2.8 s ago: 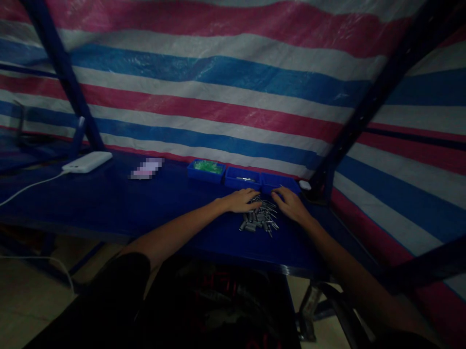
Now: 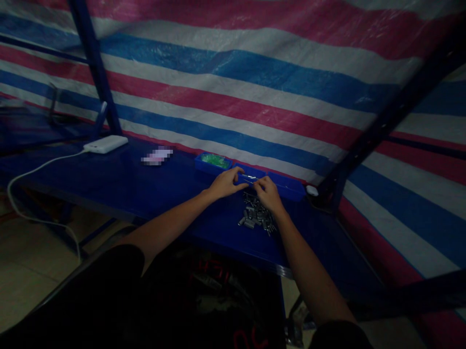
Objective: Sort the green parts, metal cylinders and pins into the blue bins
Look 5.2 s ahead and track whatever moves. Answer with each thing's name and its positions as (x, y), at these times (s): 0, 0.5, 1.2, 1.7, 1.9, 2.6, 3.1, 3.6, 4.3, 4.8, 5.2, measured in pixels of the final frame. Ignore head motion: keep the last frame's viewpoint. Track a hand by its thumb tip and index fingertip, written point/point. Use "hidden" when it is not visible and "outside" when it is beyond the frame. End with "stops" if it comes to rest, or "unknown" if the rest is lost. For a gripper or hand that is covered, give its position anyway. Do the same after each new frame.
thin metal pin: (250, 184) (248, 180) (246, 189) (249, 183) (249, 182) (273, 177) hidden hidden hidden hidden hidden
thin metal pin: hidden hidden hidden hidden hidden (241, 199) (245, 184) (247, 188) (248, 185) stops
left hand: (245, 184)/(244, 174) (245, 179)/(244, 186) (242, 188)/(242, 190) (245, 183)/(246, 185) (245, 182)/(245, 184) (235, 196)/(237, 198) (243, 184)/(244, 188) (245, 188)/(245, 193) (245, 186)/(245, 189) (243, 181)/(243, 187) (245, 181)/(245, 185)
right hand: (255, 182)/(253, 189) (252, 182)/(251, 184) (258, 184)/(257, 183) (253, 184)/(251, 187) (252, 183)/(251, 188) (271, 177)/(271, 181) (247, 185)/(246, 189) (249, 187)/(248, 193) (250, 185)/(250, 188) stops

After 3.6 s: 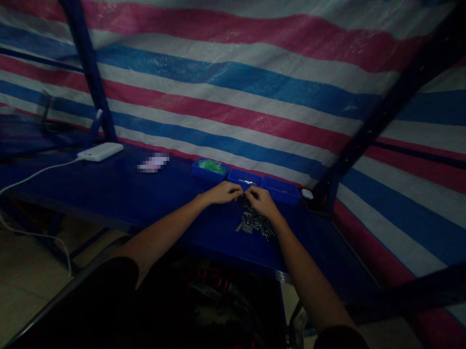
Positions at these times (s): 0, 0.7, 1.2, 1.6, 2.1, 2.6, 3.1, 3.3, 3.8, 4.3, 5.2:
thin metal pin: (244, 193) (245, 190) (244, 188) (245, 188) (286, 185) hidden hidden hidden hidden hidden hidden
thin metal pin: hidden hidden hidden hidden (245, 203) (241, 190) stops
left hand: (242, 193)/(242, 199) (242, 191)/(242, 194) (241, 186)/(240, 192) (242, 187)/(242, 191) (243, 204)/(243, 204) (234, 189)/(236, 190) (235, 187)/(237, 189) (237, 186)/(237, 189) (238, 183)/(237, 188) stops
right hand: (246, 193)/(245, 199) (247, 190)/(247, 193) (248, 189)/(247, 190) (248, 187)/(248, 193) (286, 192)/(286, 181) (271, 189)/(267, 181) (269, 186)/(267, 179) (253, 188)/(253, 182) (257, 187)/(251, 182) (256, 189)/(247, 186) (249, 189)/(246, 189)

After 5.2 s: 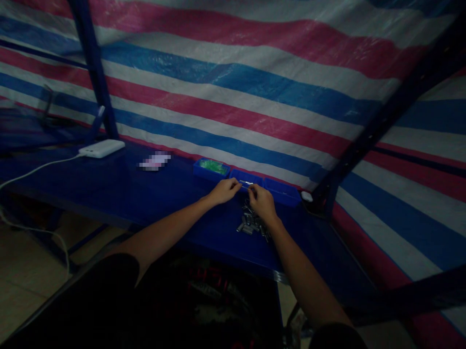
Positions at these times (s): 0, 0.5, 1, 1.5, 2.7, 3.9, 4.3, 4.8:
thin metal pin: (245, 188) (247, 186) (246, 185) (246, 184) (244, 193) (244, 185) (284, 186) (293, 189)
left hand: (241, 185)/(239, 189) (243, 187)/(243, 185) (243, 185)/(243, 185) (242, 183)/(241, 186) (237, 193)/(239, 194) (240, 184)/(241, 187) (244, 199)/(248, 199) (243, 203)/(244, 204)
right hand: (249, 190)/(247, 190) (250, 189)/(247, 190) (249, 188)/(247, 191) (249, 188)/(247, 189) (252, 189)/(253, 188) (248, 188)/(246, 192) (283, 182)/(279, 190) (292, 186)/(293, 188)

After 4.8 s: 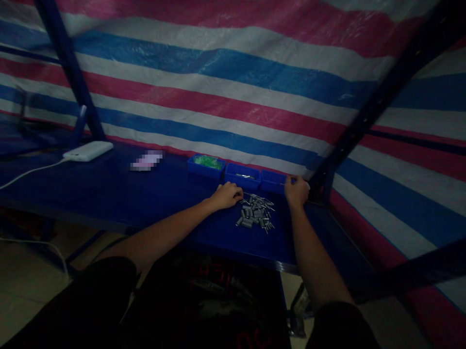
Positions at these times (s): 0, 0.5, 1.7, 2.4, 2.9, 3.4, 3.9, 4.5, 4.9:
thin metal pin: (242, 199) (241, 184) (243, 194) (244, 181) (302, 165) hidden hidden hidden hidden
thin metal pin: hidden hidden hidden hidden hidden (243, 193) (239, 181) (243, 180) (276, 171)
left hand: (241, 197)/(241, 198) (238, 178)/(237, 187) (237, 191)/(237, 194) (242, 179)/(240, 186) (241, 203)/(244, 204) (239, 195)/(240, 196) (237, 179)/(240, 177) (238, 179)/(239, 181) (244, 192)/(246, 190)
right hand: (289, 176)/(290, 178) (245, 184)/(244, 185) (255, 178)/(254, 181) (246, 182)/(248, 190) (306, 170)/(300, 167) (248, 181)/(247, 181) (240, 185)/(241, 185) (244, 182)/(245, 185) (276, 169)/(274, 171)

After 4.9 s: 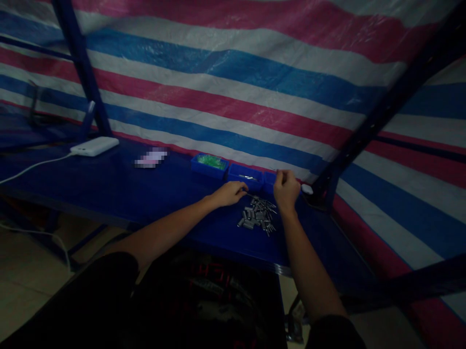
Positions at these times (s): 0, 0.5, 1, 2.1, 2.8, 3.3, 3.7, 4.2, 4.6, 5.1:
thin metal pin: (249, 194) (250, 196) (243, 186) (250, 181) (295, 174) hidden hidden hidden hidden hidden
thin metal pin: hidden hidden hidden hidden (245, 198) (243, 184) (250, 179) (285, 176) hidden hidden
thin metal pin: hidden hidden hidden hidden hidden hidden hidden hidden (248, 196) (245, 185)
left hand: (246, 193)/(249, 191) (247, 196)/(247, 197) (238, 183)/(243, 182) (246, 184)/(247, 183) (243, 199)/(244, 198) (241, 183)/(240, 188) (248, 181)/(245, 186) (248, 192)/(249, 192) (246, 197)/(248, 197) (244, 181)/(242, 187)
right hand: (279, 171)/(277, 173) (259, 185)/(260, 191) (246, 192)/(245, 192) (254, 181)/(253, 190) (292, 170)/(290, 171) (246, 187)/(244, 186) (253, 181)/(252, 188) (281, 175)/(285, 174) (251, 184)/(251, 188) (248, 186)/(247, 186)

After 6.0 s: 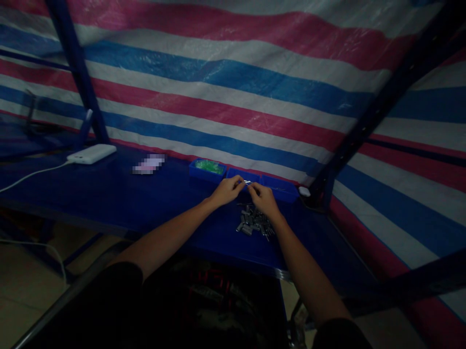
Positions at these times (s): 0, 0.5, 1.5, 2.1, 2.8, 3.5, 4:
thin metal pin: (246, 183) (247, 183) (245, 185) (283, 177) hidden hidden hidden
thin metal pin: hidden hidden hidden (244, 203) (242, 189) (245, 185) (283, 183)
left hand: (245, 183)/(244, 186) (246, 185)/(243, 190) (242, 186)/(241, 188) (243, 201)/(243, 199) (238, 187)/(239, 189) (242, 186)/(242, 190) (244, 204)/(244, 205)
right hand: (248, 187)/(246, 192) (250, 185)/(248, 188) (249, 187)/(247, 189) (281, 174)/(279, 173) (245, 193)/(244, 191) (248, 189)/(247, 188) (280, 181)/(286, 180)

